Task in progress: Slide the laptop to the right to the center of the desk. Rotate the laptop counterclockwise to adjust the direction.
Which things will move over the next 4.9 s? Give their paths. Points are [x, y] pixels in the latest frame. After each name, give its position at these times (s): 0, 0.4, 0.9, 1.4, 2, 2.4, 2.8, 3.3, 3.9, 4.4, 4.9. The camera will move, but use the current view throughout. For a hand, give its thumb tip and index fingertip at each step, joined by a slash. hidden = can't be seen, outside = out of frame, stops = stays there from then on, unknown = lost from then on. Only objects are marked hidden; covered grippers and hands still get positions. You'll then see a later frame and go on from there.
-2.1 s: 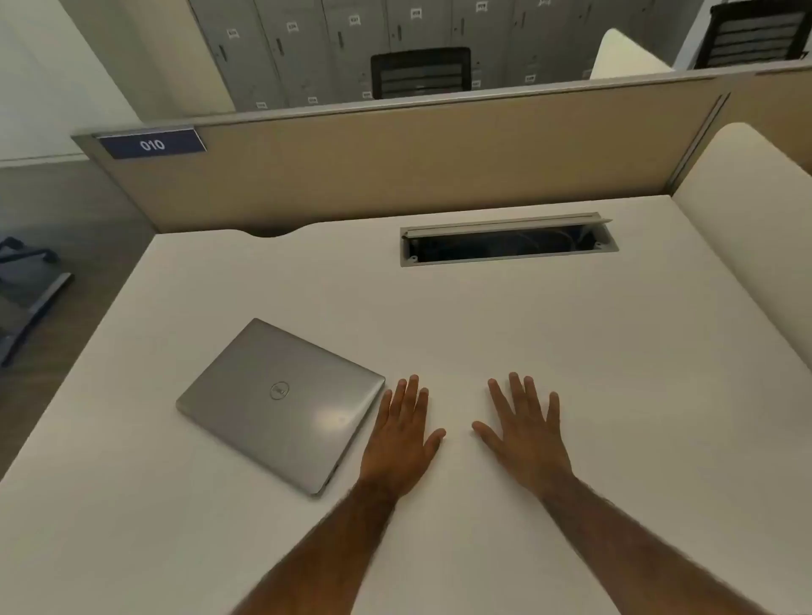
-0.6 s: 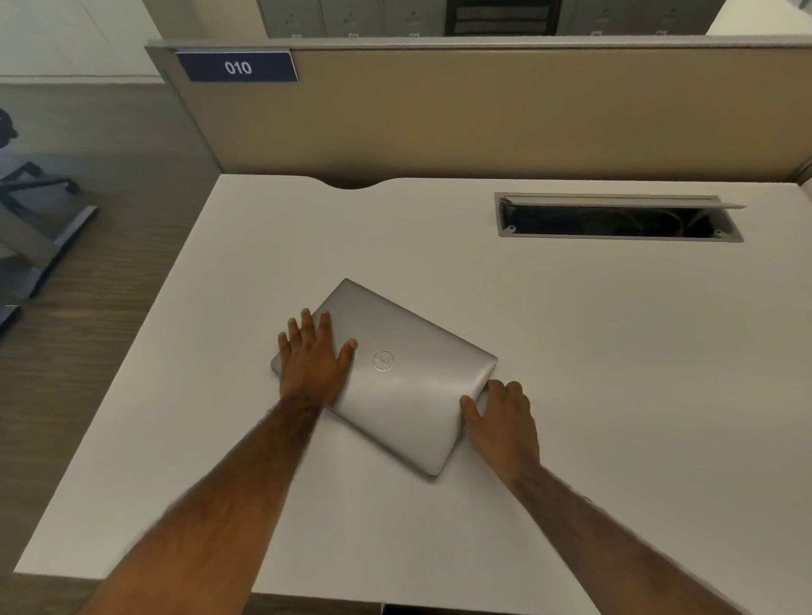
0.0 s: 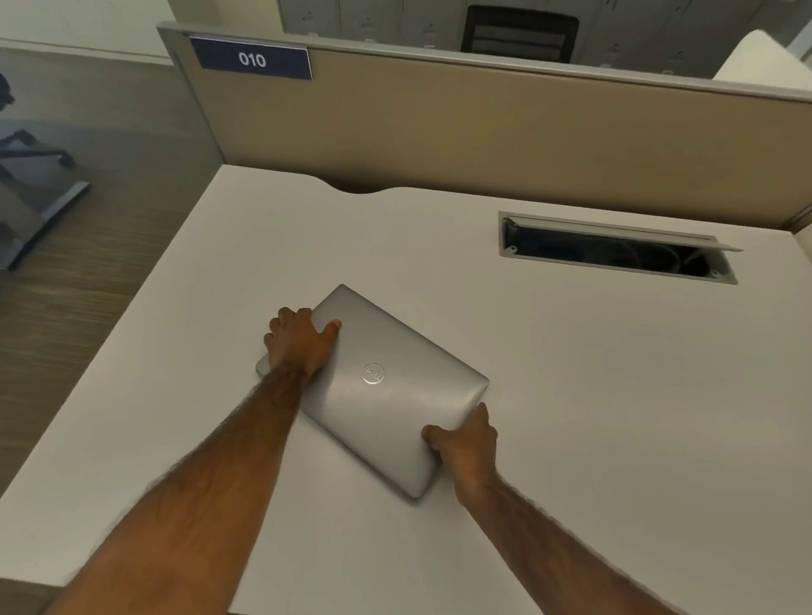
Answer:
silver Dell laptop: [373, 378] [382, 380] [490, 385] [568, 378] [578, 373] [575, 371] [582, 377] [594, 376] [588, 376] [591, 366] [597, 352]
left hand: [335, 322]/[310, 322] [344, 323]/[315, 318] [432, 337]/[402, 335] [501, 349]/[461, 346] [513, 355]/[472, 350] [508, 358]/[468, 351] [512, 387]/[473, 380] [551, 333]/[529, 307] [572, 334]/[554, 320] [568, 323]/[548, 306] [547, 317]/[521, 307]
right hand: [426, 430]/[461, 413] [438, 431]/[470, 399] [542, 408]/[576, 396] [617, 383]/[641, 365] [620, 373]/[643, 352] [615, 365]/[643, 354] [615, 351]/[640, 342] [671, 402]/[674, 406] [604, 416]/[631, 416] [608, 397]/[639, 394] [632, 359]/[650, 342]

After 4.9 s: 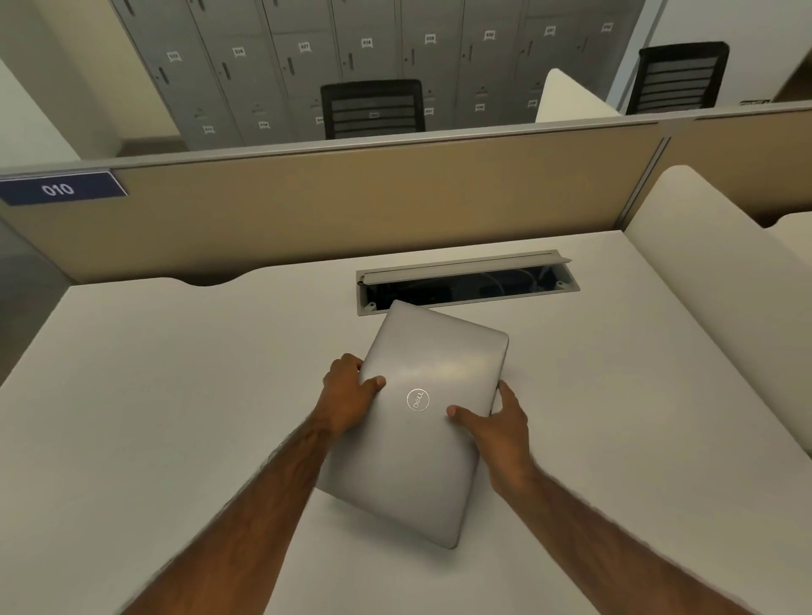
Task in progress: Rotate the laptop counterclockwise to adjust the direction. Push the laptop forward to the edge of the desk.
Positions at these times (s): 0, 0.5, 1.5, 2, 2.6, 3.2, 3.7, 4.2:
silver Dell laptop: [417, 407] [414, 419] [418, 423] [419, 421] [419, 422] [418, 423] [414, 416] [431, 405]
left hand: [380, 378]/[361, 371] [363, 414]/[348, 411] [383, 449]/[361, 447] [383, 447]/[362, 448] [385, 362]/[377, 356] [388, 353]/[378, 347] [366, 351]/[355, 345] [355, 372]/[339, 369]
right hand: [444, 408]/[473, 381] [443, 405]/[461, 376] [427, 390]/[441, 359] [433, 390]/[446, 363] [482, 466]/[527, 465] [461, 469]/[505, 457] [467, 449]/[515, 432] [496, 404]/[520, 380]

